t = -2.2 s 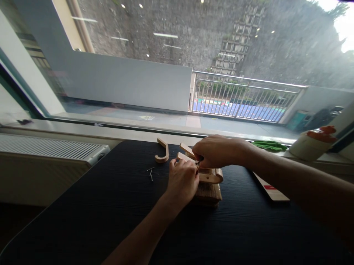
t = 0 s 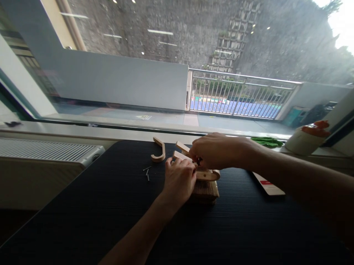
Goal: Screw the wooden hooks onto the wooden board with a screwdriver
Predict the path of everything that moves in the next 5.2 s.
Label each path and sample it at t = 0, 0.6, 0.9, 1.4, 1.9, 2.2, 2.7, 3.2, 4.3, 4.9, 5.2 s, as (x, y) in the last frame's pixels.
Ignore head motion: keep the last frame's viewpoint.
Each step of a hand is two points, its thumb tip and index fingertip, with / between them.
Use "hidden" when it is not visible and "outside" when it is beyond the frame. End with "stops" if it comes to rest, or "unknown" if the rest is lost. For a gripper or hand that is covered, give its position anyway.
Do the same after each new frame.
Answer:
right hand: (204, 164)/(198, 164) (199, 164)/(196, 161) (205, 164)/(200, 165) (199, 166)/(204, 162) (200, 163)/(197, 163) (198, 160)/(196, 160) (200, 162)/(194, 157) (201, 158)/(195, 159) (201, 161)/(194, 157) (203, 161)/(201, 161) (208, 162)/(197, 158)

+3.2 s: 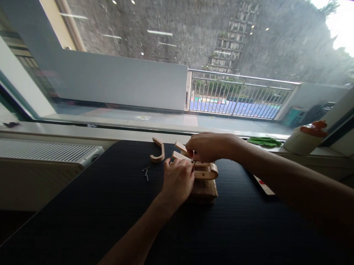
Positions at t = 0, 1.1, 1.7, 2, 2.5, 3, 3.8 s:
right hand: (201, 158)/(194, 159) (200, 161)/(193, 157) (202, 161)/(201, 161) (207, 162)/(196, 158) (203, 162)/(202, 161) (206, 164)/(198, 160) (204, 155)/(200, 158)

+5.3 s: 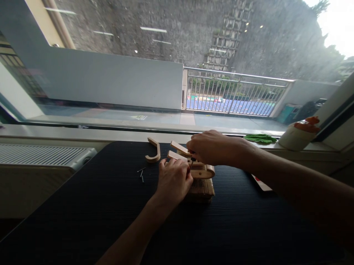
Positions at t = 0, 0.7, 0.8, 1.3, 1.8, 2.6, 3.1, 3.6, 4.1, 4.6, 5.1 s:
left hand: (190, 172)/(190, 172) (191, 172)/(192, 171) (191, 172)/(192, 170) (191, 170)/(192, 172) (177, 173)/(170, 160) (175, 174)/(166, 159) (189, 168)/(191, 169) stops
right hand: (198, 157)/(200, 157) (191, 158)/(190, 156) (193, 159)/(191, 157) (193, 157)/(188, 153) (191, 159)/(190, 156) (191, 154)/(189, 153) (192, 154)/(190, 145) (195, 153)/(191, 152) (194, 153)/(194, 151) (197, 154)/(196, 153) (202, 150)/(198, 151)

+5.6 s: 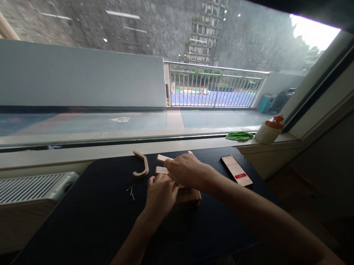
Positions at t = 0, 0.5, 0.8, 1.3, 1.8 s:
right hand: (173, 171)/(170, 170) (177, 176)/(171, 174) (175, 177)/(169, 175) (179, 178)/(173, 176) (179, 177)/(175, 176)

